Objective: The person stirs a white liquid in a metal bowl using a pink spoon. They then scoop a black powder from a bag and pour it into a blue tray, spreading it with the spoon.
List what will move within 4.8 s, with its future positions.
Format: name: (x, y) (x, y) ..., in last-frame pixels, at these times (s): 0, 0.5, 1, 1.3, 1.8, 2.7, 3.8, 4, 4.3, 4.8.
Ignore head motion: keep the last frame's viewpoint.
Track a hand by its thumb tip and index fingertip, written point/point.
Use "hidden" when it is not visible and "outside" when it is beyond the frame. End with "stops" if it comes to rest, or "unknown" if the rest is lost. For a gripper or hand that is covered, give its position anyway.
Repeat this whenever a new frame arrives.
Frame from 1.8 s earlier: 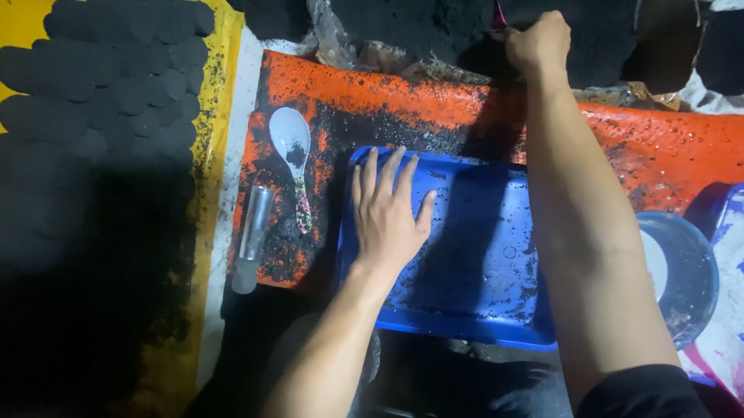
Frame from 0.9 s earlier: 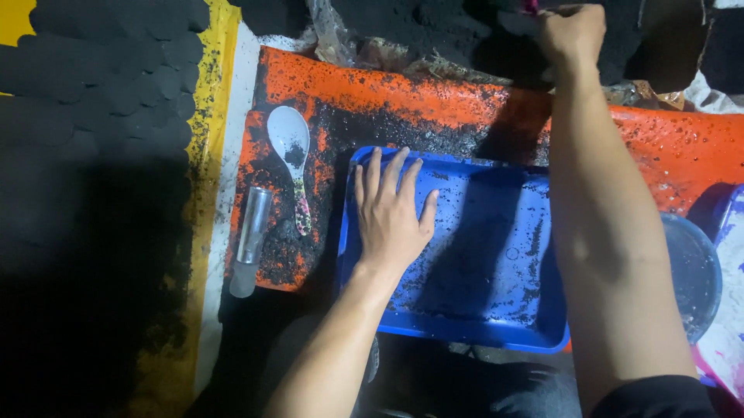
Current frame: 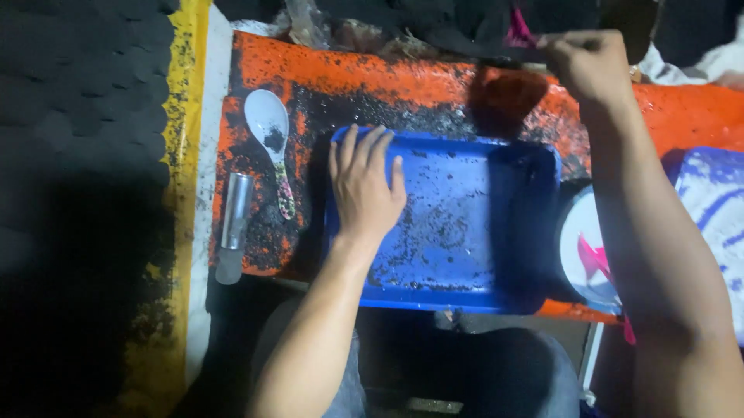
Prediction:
pink plastic spoon: (523, 38) (488, 216) (484, 238) (488, 255) (500, 269) (497, 269) (502, 258) (499, 256) (505, 255) (538, 176)
left hand: (396, 158)/(390, 135) (377, 160)/(383, 140) (388, 161)/(390, 143) (388, 161)/(390, 145) (393, 164)/(390, 146) stops
right hand: (541, 37)/(546, 58) (508, 239)/(503, 228) (495, 253)/(495, 245) (507, 272)/(505, 264) (514, 285)/(513, 274) (512, 286)/(512, 277) (516, 289)/(520, 283) (518, 288)/(521, 282) (522, 289)/(526, 282) (569, 212)/(572, 245)

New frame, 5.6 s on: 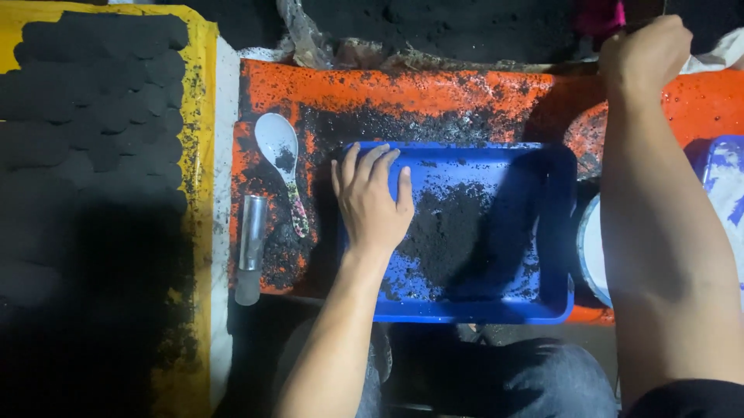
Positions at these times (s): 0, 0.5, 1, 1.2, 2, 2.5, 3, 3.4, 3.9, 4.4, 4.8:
pink plastic spoon: (609, 21) (546, 29) (533, 26) (524, 22) (528, 18) (486, 22) outside (596, 11) (530, 239) (510, 258) (503, 265)
right hand: (619, 43)/(638, 38) (551, 40)/(575, 42) (541, 38)/(559, 47) (537, 35)/(543, 35) (541, 29)/(554, 22) (498, 25)/(512, 23) outside (612, 17)/(632, 49) (558, 256)/(555, 249) (530, 275)/(525, 268) (523, 283)/(517, 278)

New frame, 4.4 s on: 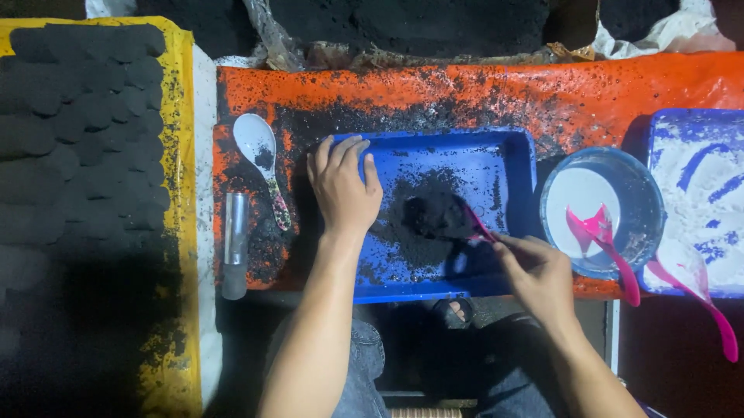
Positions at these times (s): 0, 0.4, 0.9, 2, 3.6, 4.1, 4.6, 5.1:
pink plastic spoon: (480, 230) (474, 238) (470, 238) (469, 230) hidden outside (363, 8) outside
right hand: (499, 243)/(495, 239) (493, 252)/(488, 248) (485, 253)/(483, 246) (504, 258)/(506, 246) unknown

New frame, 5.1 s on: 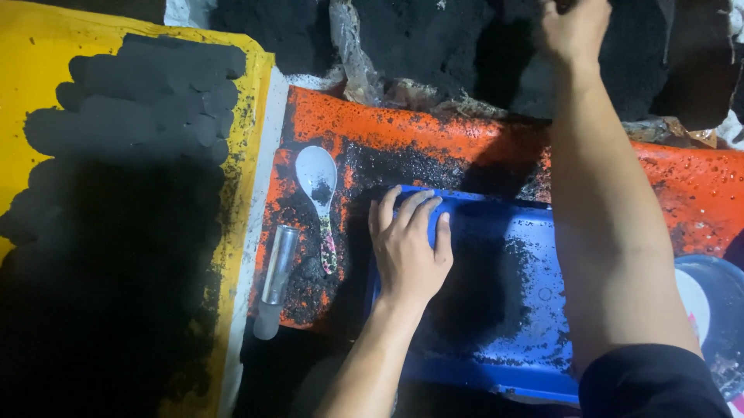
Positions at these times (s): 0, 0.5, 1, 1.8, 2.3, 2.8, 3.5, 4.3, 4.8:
pink plastic spoon: (466, 23) (477, 3) outside hidden hidden hidden (436, 26) (457, 25) (455, 30)
right hand: outside (492, 17)/(494, 2) (477, 4)/outside unknown

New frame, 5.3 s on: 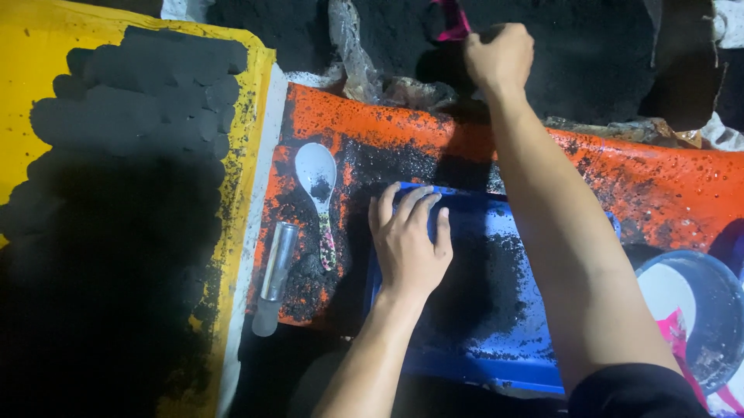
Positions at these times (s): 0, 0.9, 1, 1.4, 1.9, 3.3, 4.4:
pink plastic spoon: (460, 26) (478, 14) (484, 9) (512, 10) (547, 11) (544, 34) (629, 51)
right hand: (473, 33)/(480, 34) (488, 21)/(500, 13) (491, 16)/(500, 10) (493, 9)/(498, 14) (557, 28)/(557, 20) (559, 45)/(568, 41) (644, 64)/(644, 80)

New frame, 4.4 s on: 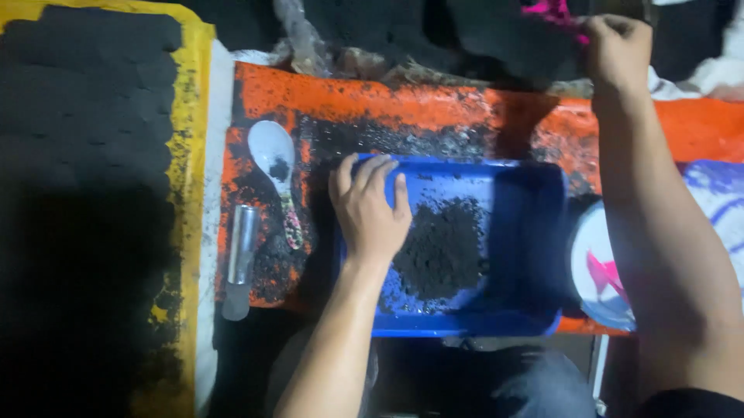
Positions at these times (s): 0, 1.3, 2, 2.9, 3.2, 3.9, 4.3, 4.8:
pink plastic spoon: (561, 16) (518, 271) (629, 71) (624, 57) (609, 45) (563, 57) (541, 60) (532, 55)
right hand: (576, 27)/(577, 42) (533, 305)/(541, 296) (649, 90)/(648, 93) (631, 67)/(641, 81) (624, 66)/(622, 70) (578, 69)/(579, 77) (559, 77)/(560, 88) (542, 65)/(552, 80)

